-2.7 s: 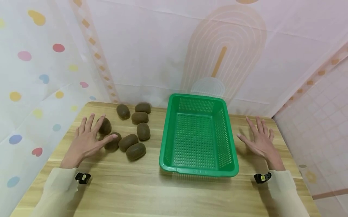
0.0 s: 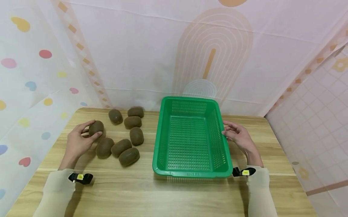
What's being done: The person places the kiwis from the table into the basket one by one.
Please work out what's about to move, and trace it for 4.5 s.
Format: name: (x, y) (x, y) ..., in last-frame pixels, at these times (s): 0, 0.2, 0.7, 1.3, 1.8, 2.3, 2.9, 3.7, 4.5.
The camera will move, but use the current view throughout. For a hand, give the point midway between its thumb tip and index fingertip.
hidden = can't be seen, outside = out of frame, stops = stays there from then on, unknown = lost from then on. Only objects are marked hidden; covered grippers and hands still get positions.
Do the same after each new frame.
brown kiwi: (96, 128) (97, 127) (104, 127) (111, 125) (121, 124) (127, 122) (135, 121) (145, 119) (156, 116)
left hand: (92, 125) (93, 125) (99, 124) (107, 122) (116, 121) (120, 120) (127, 119) (138, 117) (149, 115)

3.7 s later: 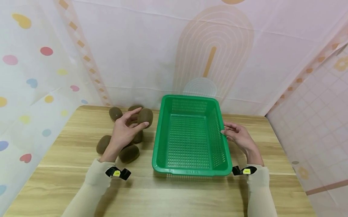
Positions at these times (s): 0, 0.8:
brown kiwi: (145, 118) (156, 115)
left hand: (138, 115) (148, 114)

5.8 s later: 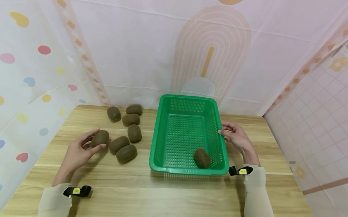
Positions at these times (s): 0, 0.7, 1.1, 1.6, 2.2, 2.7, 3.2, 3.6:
brown kiwi: (100, 139) (104, 132) (109, 129) (116, 125) (124, 124) (133, 118) (143, 115) (151, 116)
left hand: (95, 137) (99, 130) (103, 127) (110, 123) (118, 121) (126, 116) (136, 112) (144, 113)

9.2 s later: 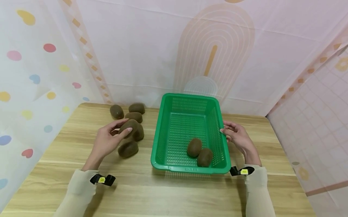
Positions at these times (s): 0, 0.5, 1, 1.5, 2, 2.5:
brown kiwi: (129, 128) (135, 124) (142, 120) (152, 119) (161, 121) (167, 127)
left hand: (123, 124) (129, 119) (137, 116) (146, 115) (156, 117) (160, 120)

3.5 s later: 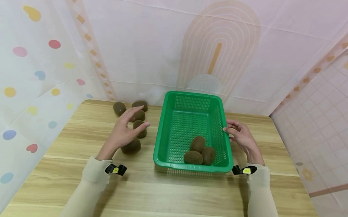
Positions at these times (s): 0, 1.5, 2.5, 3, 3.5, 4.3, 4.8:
brown kiwi: (131, 146) (131, 145) (131, 143) (133, 137) (137, 131) (142, 124) (149, 123)
left hand: (139, 115) (130, 143) (130, 140) (132, 134) (134, 127) (139, 120) (145, 119)

